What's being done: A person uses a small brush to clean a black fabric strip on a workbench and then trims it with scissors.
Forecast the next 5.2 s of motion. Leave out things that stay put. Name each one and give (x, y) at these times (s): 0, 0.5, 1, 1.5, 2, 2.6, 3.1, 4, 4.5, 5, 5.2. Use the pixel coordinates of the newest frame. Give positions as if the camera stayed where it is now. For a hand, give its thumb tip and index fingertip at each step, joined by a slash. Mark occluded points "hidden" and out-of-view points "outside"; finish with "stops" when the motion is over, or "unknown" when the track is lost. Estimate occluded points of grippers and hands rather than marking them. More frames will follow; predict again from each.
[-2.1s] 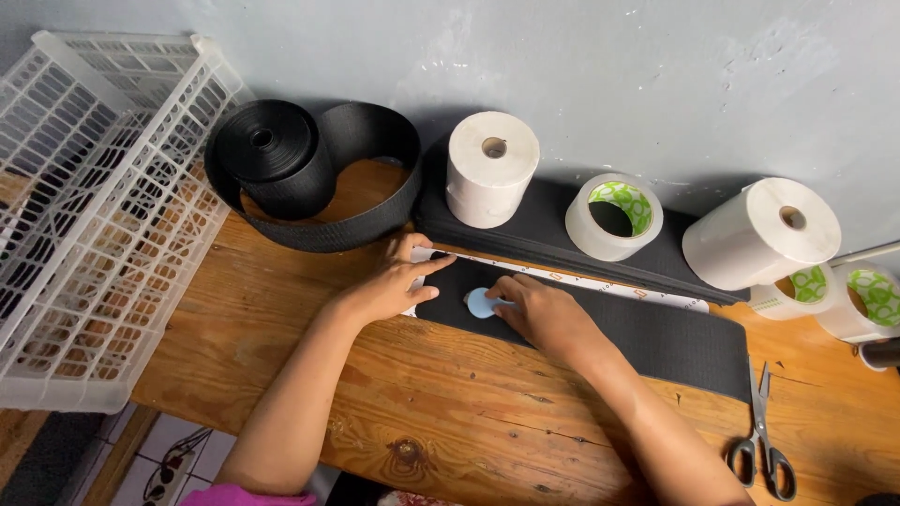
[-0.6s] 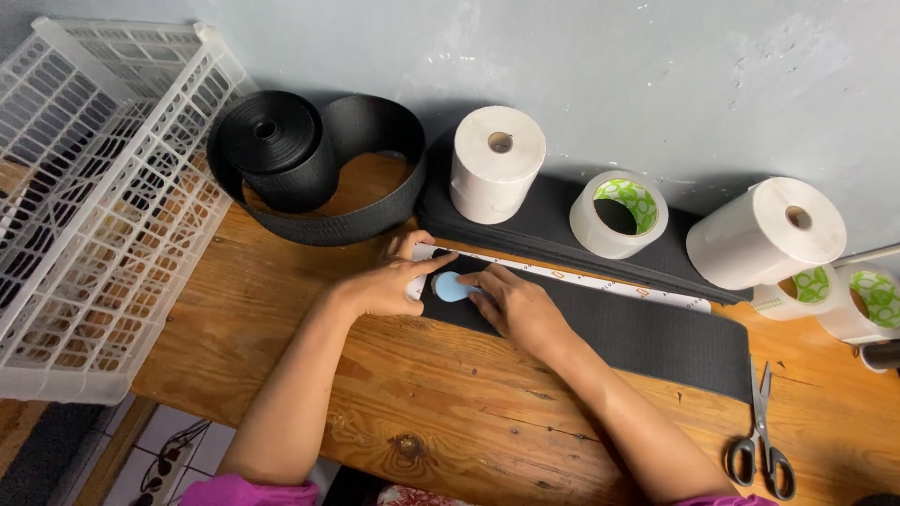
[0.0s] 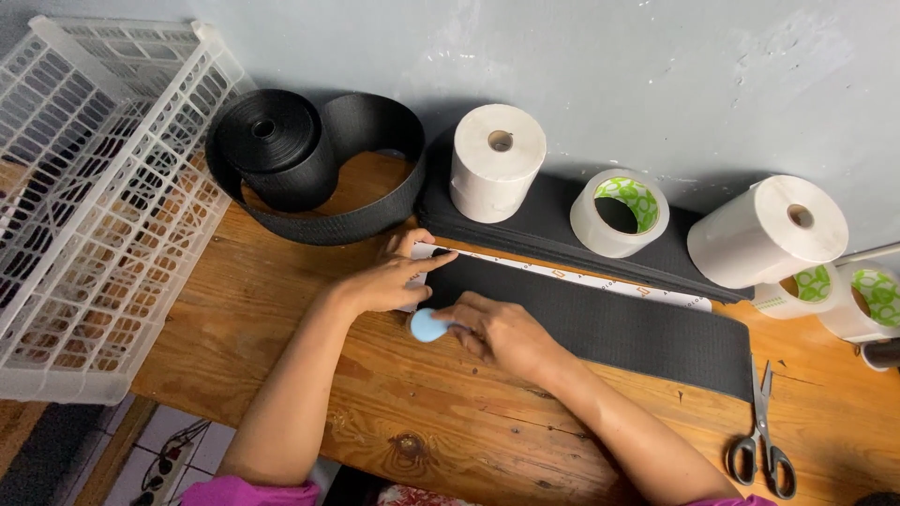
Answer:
light blue brush: (444, 325) (460, 281) (471, 268) (490, 266) (497, 269) (641, 305) (599, 300) (604, 307) (715, 310) (582, 318) (613, 324)
black fabric strip: (591, 323) (592, 324) (589, 320) (590, 319) (590, 317) (579, 316) (581, 318) (585, 320) (563, 315) stops
left hand: (427, 289)/(456, 258) (431, 308)/(439, 224) (430, 303)/(438, 236) (433, 300)/(446, 264) (443, 300)/(450, 259) (439, 300)/(450, 260) (439, 299)/(448, 261) (526, 337)/(525, 281) (498, 333)/(501, 276) stops
right hand: (450, 330)/(442, 324) (467, 289)/(467, 281) (478, 280)/(473, 265) (498, 275)/(490, 263) (507, 277)/(498, 267) (654, 310)/(641, 297) (601, 309)/(593, 295) (612, 313)/(599, 301) (723, 312)/(716, 300) (586, 321)/(574, 309) (625, 329)/(609, 318)

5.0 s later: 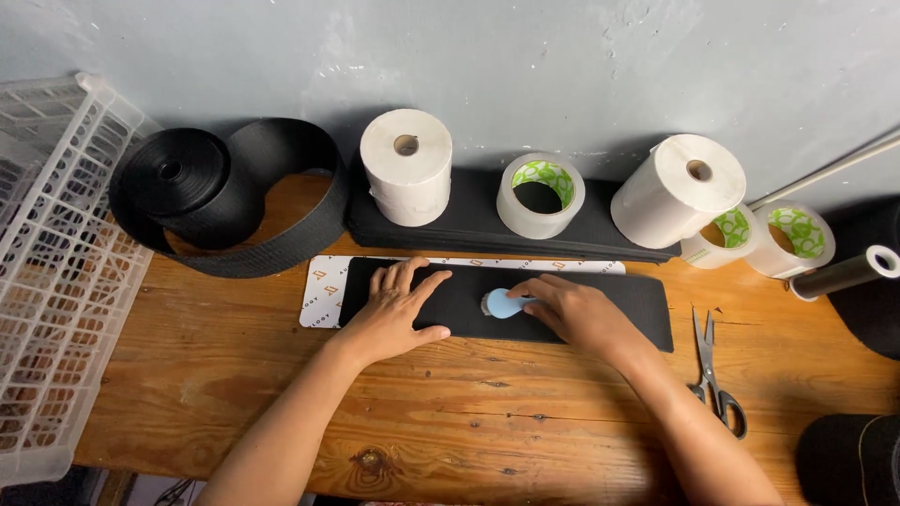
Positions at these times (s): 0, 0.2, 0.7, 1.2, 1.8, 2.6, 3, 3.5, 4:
light blue brush: (520, 302) (552, 303) (583, 282) (532, 275) (553, 270) (619, 280) (632, 258) (540, 306) (657, 292)
right hand: (524, 304)/(512, 295) (563, 305)/(548, 297) (594, 288)/(578, 271) (542, 283)/(530, 275) (560, 279)/(554, 266) (631, 278)/(618, 263) (637, 268)/(635, 249) (548, 310)/(536, 300) (669, 296)/(654, 272)

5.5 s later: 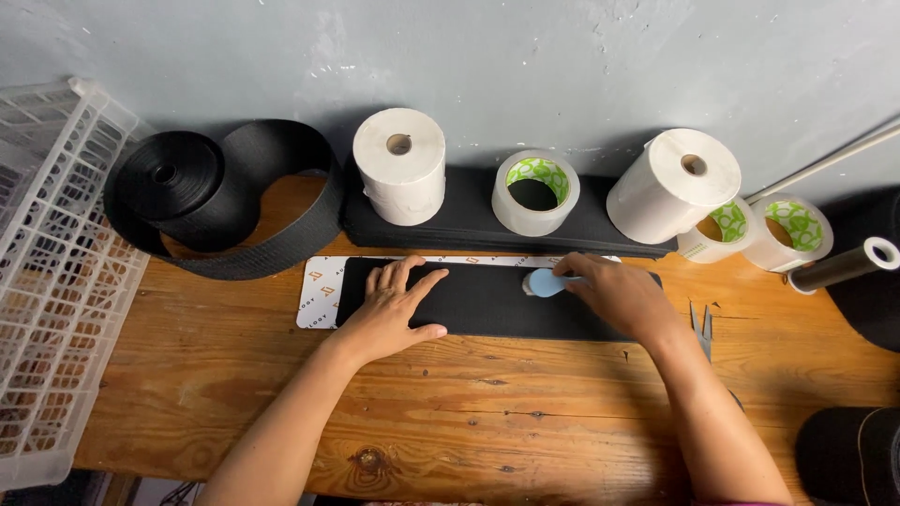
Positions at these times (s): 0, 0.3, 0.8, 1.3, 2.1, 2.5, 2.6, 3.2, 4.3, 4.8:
light blue brush: (562, 282) (636, 263) (605, 292) (509, 302) (522, 277) (505, 288) (510, 289) (625, 296) (624, 314) (545, 284)
black fabric strip: (503, 301) (503, 301) (503, 300) (503, 300) (486, 310) (456, 307) stops
white patterned board: (463, 260) (463, 260) (463, 260) (463, 260) (462, 266) (443, 262) stops
right hand: (573, 287)/(564, 275) (646, 268)/(636, 256) (617, 295)/(603, 280) (515, 308)/(508, 298) (527, 289)/(522, 275) (514, 297)/(507, 285) (519, 296)/(510, 285) (635, 292)/(628, 294) (634, 311)/(612, 294) (555, 291)/(545, 273)

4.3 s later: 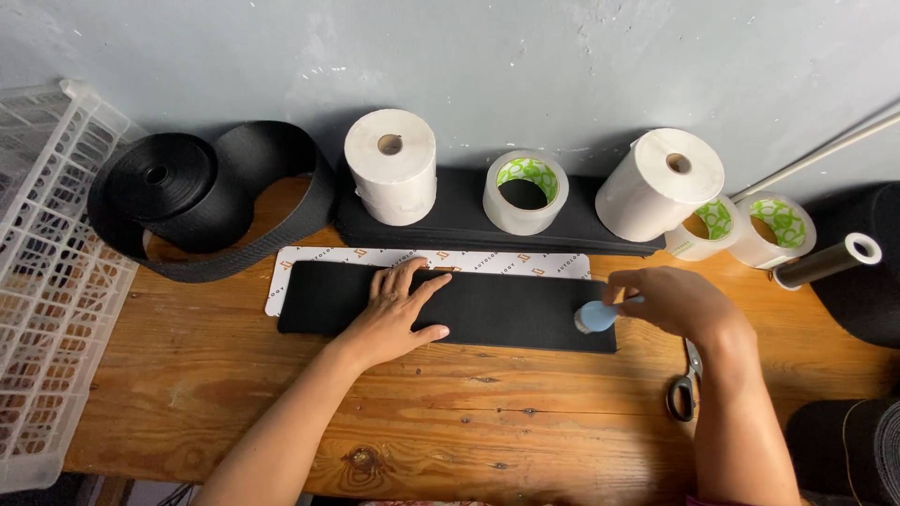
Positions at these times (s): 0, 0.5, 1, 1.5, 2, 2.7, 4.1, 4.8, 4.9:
light blue brush: (613, 311) (536, 283) (548, 277) (570, 266) (537, 293) (616, 269) (594, 256) (647, 272) (657, 276)
right hand: (623, 307)/(602, 292) (546, 288)/(536, 271) (557, 282)/(550, 269) (578, 273)/(572, 256) (548, 296)/(539, 286) (626, 267)/(620, 258) (599, 260)/(594, 241) (632, 282)/(636, 253) (607, 291)/(613, 263)

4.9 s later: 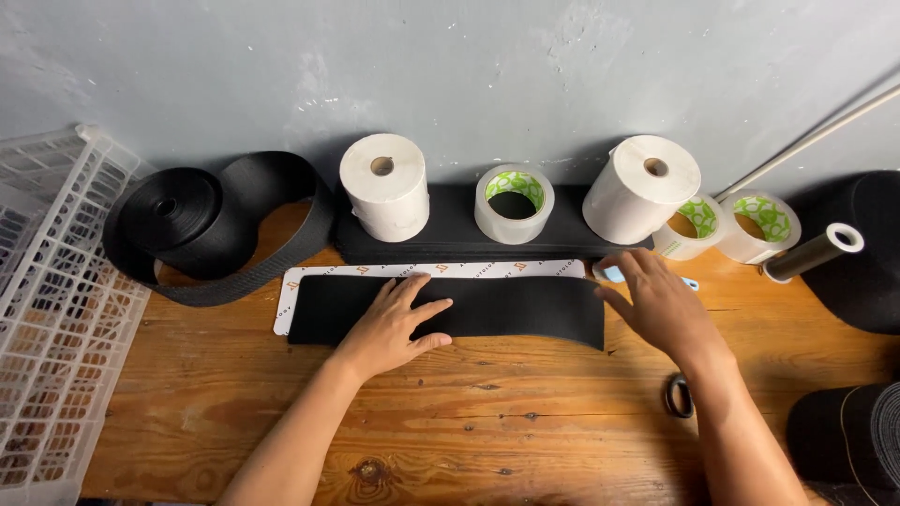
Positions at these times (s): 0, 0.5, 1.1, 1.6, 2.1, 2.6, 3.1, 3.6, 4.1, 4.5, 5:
black fabric strip: (450, 305) (448, 308) (452, 309) (454, 298) (455, 298) (450, 299) (452, 300) (464, 315) (473, 314) (454, 297) (447, 293)
left hand: (450, 338)/(448, 305) (449, 353)/(443, 298) (448, 351)/(438, 298) (441, 332)/(427, 301) (440, 336)/(424, 298) (427, 320)/(430, 276) (426, 318)/(429, 283) (447, 328)/(450, 297) (454, 325)/(453, 302) (430, 308)/(430, 285) (421, 303)/(420, 279)
right hand: (598, 293)/(603, 265) (572, 349)/(570, 312) (569, 339)/(571, 318) (569, 322)/(572, 314) (570, 318)/(573, 305) (566, 321)/(561, 286) (577, 318)/(571, 289) (521, 355)/(511, 289) (522, 307)/(512, 302) (562, 312)/(563, 285) (598, 329)/(599, 265)

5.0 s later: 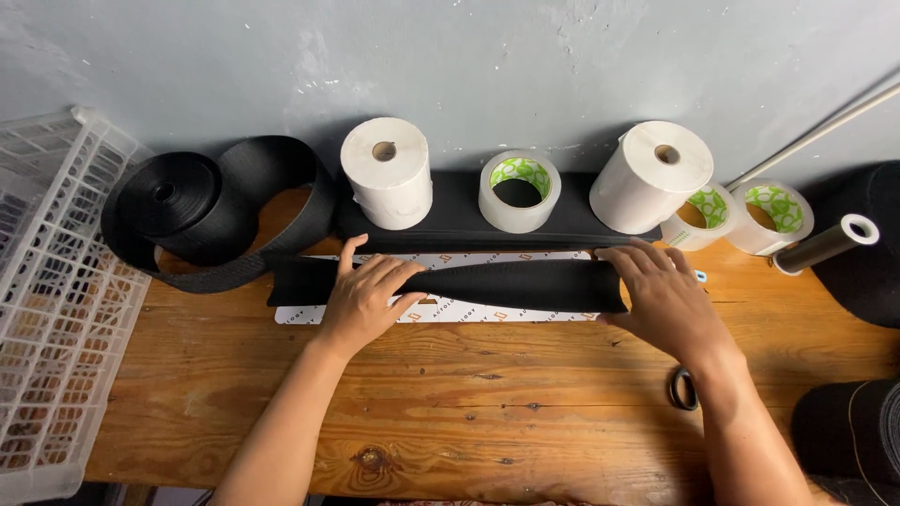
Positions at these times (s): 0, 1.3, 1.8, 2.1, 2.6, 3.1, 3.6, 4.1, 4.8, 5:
black fabric strip: (450, 282) (505, 288) (514, 296) (498, 313) (499, 304) (487, 295) (525, 291) (478, 316) (465, 294) (455, 290)
left hand: (423, 292)/(423, 268) (378, 283)/(378, 262) (414, 311)/(402, 237) (468, 349)/(494, 279) (422, 307)/(430, 286) (383, 296)/(382, 270) (320, 264)/(321, 260) (469, 350)/(484, 274) (429, 308)/(442, 278) (421, 304)/(430, 273)
right hand: (602, 321)/(606, 256) (537, 300)/(538, 280) (544, 309)/(535, 282) (521, 337)/(504, 298) (524, 322)/(508, 288) (527, 303)/(524, 285) (562, 307)/(550, 274) (520, 338)/(503, 293) (569, 302)/(565, 270) (598, 288)/(603, 267)

